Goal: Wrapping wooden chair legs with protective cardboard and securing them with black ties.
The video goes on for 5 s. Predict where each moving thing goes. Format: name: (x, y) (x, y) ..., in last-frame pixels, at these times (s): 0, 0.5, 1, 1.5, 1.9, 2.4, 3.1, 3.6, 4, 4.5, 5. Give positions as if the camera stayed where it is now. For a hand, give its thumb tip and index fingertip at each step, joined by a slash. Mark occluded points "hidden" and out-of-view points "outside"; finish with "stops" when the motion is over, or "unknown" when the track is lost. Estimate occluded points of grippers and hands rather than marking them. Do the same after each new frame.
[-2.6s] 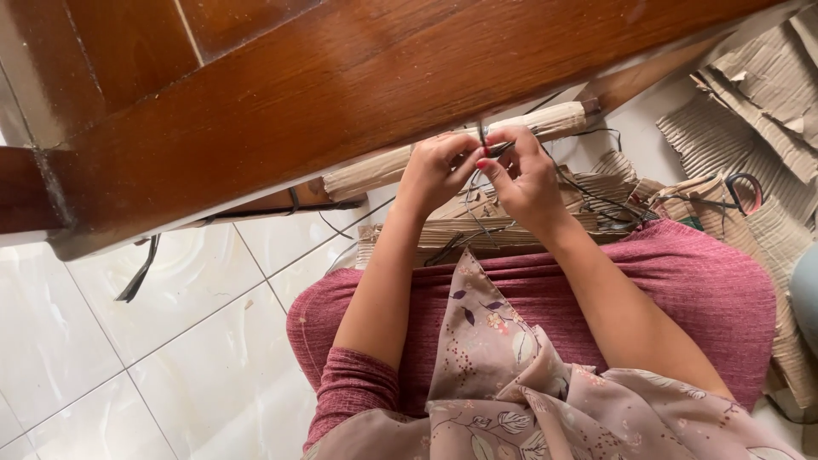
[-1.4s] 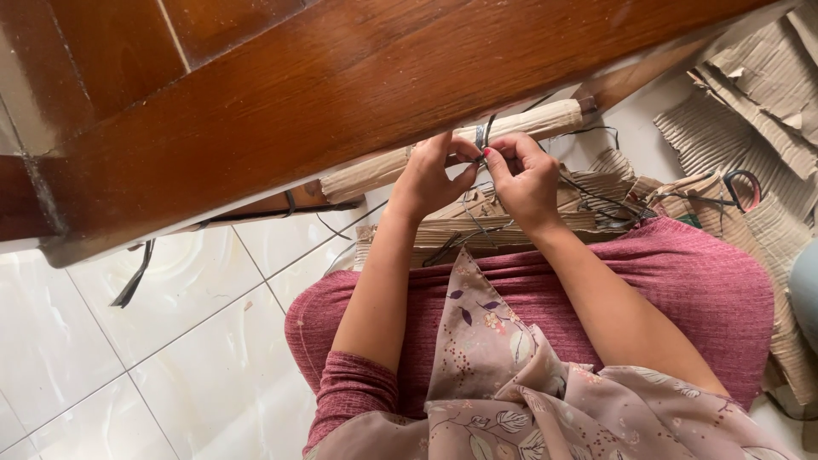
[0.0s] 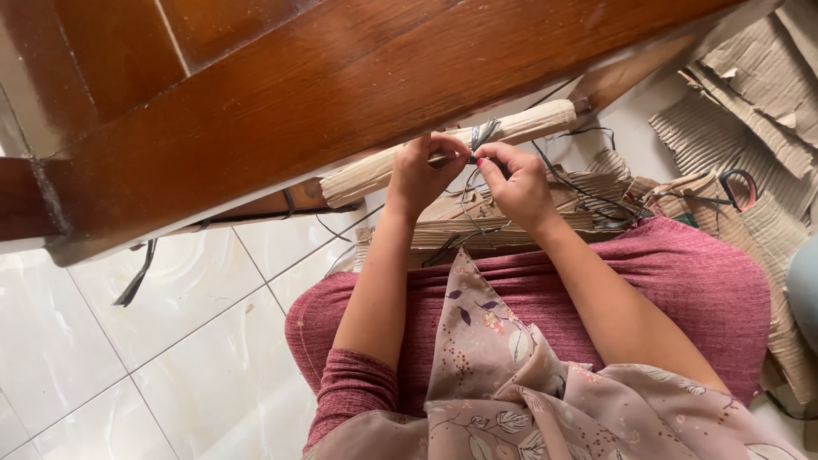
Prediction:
black tie string: (478, 146) (476, 143) (498, 154) stops
black tie string: hidden hidden hidden hidden hidden (535, 171) (528, 169) (500, 216) (501, 196) (516, 116) (519, 129)
left hand: (467, 157)/(462, 147) (471, 162)/(466, 142) (462, 181)/(452, 146) (502, 270)/(503, 251) (515, 274)/(518, 260) (505, 260)/(503, 252) (511, 231)/(516, 224) (501, 218)/(507, 208) (512, 210)/(520, 203) (517, 83)/(519, 84) (520, 81)/(501, 116)
right hand: (480, 159)/(471, 155) (476, 156)/(473, 152) (494, 180)/(499, 158) (532, 268)/(536, 247) (540, 267)/(540, 255) (526, 187)/(531, 169) (525, 184)/(528, 182) (510, 257)/(506, 248) (506, 219)/(496, 219) (518, 167)/(513, 180) (528, 157)/(523, 171)

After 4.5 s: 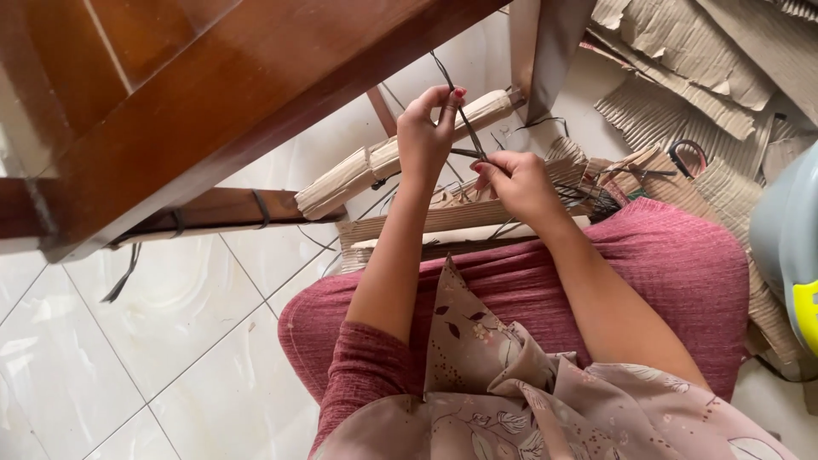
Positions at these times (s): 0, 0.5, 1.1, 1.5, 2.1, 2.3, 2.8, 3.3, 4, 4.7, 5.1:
black tie string: (465, 120) (476, 133) (484, 137) (481, 135) (485, 136) (493, 132) (494, 131) (494, 137) (501, 127) stops
left hand: (458, 90)/(462, 91) (469, 89)/(459, 123) (469, 97)/(460, 130) (469, 100)/(466, 123) (469, 103)/(466, 125) (481, 106)/(482, 95) (487, 127)/(481, 122) (488, 131)/(486, 128) (488, 140)/(489, 135) (490, 137)/(480, 137) (481, 125)/(480, 138)
right hand: (476, 167)/(473, 179) (488, 157)/(486, 171) (480, 157)/(491, 139) (474, 172)/(479, 175) (477, 148)/(477, 158) (501, 145)/(499, 160) (497, 145)/(510, 166) (488, 147)/(505, 168) (489, 127)/(487, 138) (486, 127)/(490, 142) (497, 124)/(492, 132)

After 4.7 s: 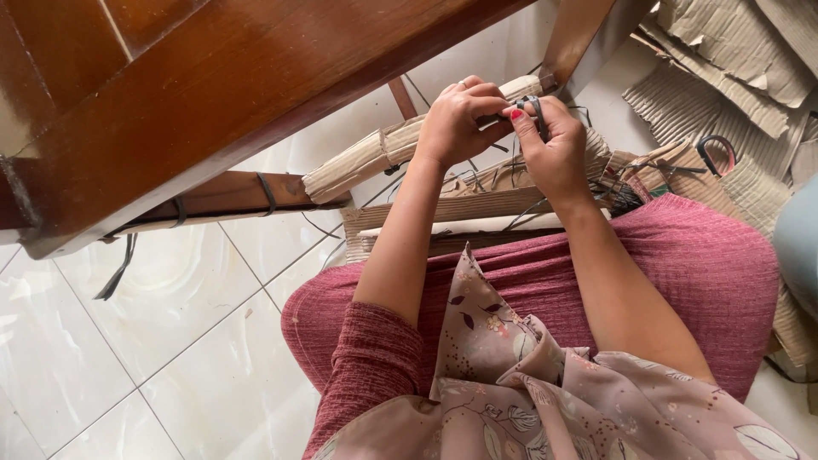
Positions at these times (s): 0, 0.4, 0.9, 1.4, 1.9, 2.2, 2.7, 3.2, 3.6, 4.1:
black tie string: (529, 109) (525, 107) (521, 94) (503, 127) (513, 109) (503, 111) (496, 115) (505, 110) (493, 107) (482, 115)
left hand: (517, 121)/(506, 121) (510, 108)/(506, 122) (507, 102)/(499, 116) (501, 109)/(516, 104) (496, 123)/(513, 85) (497, 116)/(497, 71) (494, 112)/(489, 112) (503, 108)/(500, 105) (477, 78)/(475, 90) (461, 82)/(466, 88)
right hand: (515, 110)/(518, 127) (527, 107)/(522, 116) (490, 133)/(493, 115) (507, 123)/(500, 123) (522, 100)/(531, 98) (504, 107)/(505, 100) (500, 119)/(496, 122) (508, 107)/(505, 111) (508, 121)/(505, 133) (492, 149)/(500, 164)

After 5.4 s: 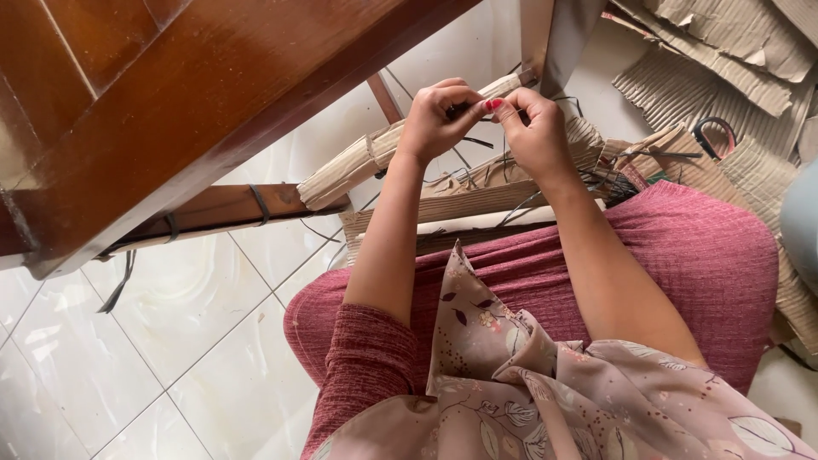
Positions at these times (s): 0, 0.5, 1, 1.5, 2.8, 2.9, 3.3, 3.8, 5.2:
left hand: (491, 104)/(488, 112) (490, 99)/(483, 111) (487, 94)/(480, 104) (479, 110)/(489, 121) (466, 114)/(471, 59) (468, 112)/(469, 59) (479, 108)/(477, 108) (482, 111)/(474, 116) (467, 272)/(472, 257)
right hand: (492, 100)/(495, 117) (492, 100)/(494, 114) (489, 106)/(489, 124) (484, 95)/(480, 94) (483, 109)/(478, 95) (483, 109)/(480, 98) (484, 108)/(481, 108) (486, 108)/(485, 108) (551, 214)/(546, 198)

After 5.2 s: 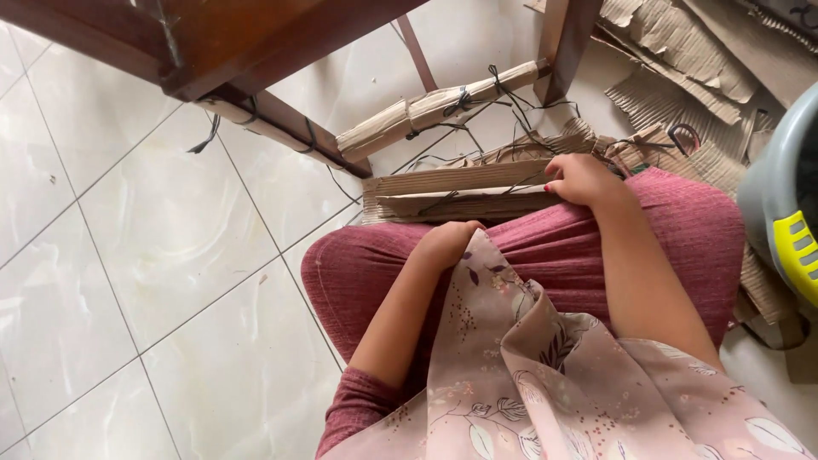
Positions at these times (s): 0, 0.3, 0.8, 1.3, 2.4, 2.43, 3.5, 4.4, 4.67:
black tie string: hidden (531, 165) (513, 166) (438, 160) (391, 160) (392, 162) (401, 162) (382, 163) (382, 159)
left hand: (471, 241)/(476, 231) (475, 244)/(479, 235) (476, 223)/(479, 218) (431, 148)/(441, 149) (372, 121)/(371, 123) (373, 122)/(373, 126) (387, 119)/(389, 138) (379, 163)/(387, 135) (380, 146)/(384, 146)
right hand: (550, 188)/(547, 178) (534, 176)/(531, 170) (518, 172)/(508, 173) (449, 179)/(446, 173) (400, 182)/(400, 176) (400, 183)/(399, 177) (387, 173)/(389, 162) (381, 176)/(379, 182) (382, 171)/(379, 179)

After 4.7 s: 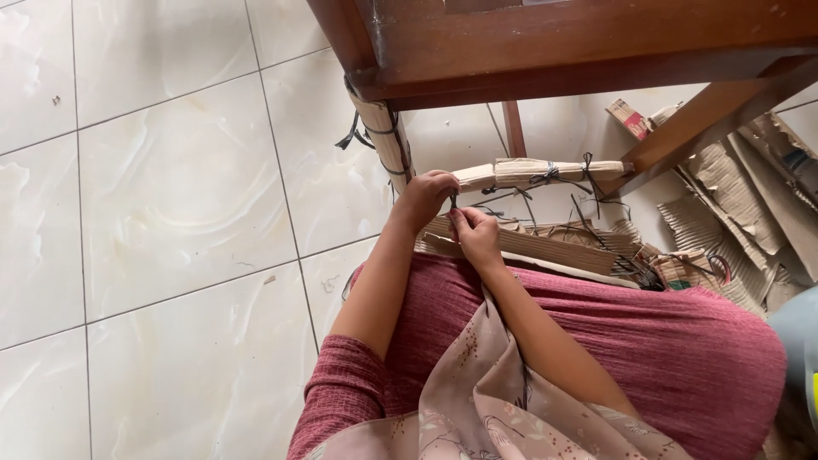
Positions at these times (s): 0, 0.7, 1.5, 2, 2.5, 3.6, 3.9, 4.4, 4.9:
black tie string: (454, 199) (454, 189) (454, 176) (445, 179) (445, 179) (440, 181) (440, 178) (452, 184) (457, 186)
left hand: (455, 186)/(458, 188) (456, 202)/(460, 203) (451, 178)/(452, 193) (439, 188)/(442, 160) (440, 186)/(438, 189) (451, 157)/(461, 142) (449, 190)/(434, 182) (450, 182)/(447, 177) (452, 189)/(454, 188)
right hand: (451, 211)/(445, 218) (456, 181)/(464, 189) (450, 186)/(449, 188) (446, 187)/(446, 185) (448, 185)/(448, 182) (448, 226)/(445, 229) (441, 227)/(446, 230) (457, 222)/(453, 215) (457, 177)/(456, 178)

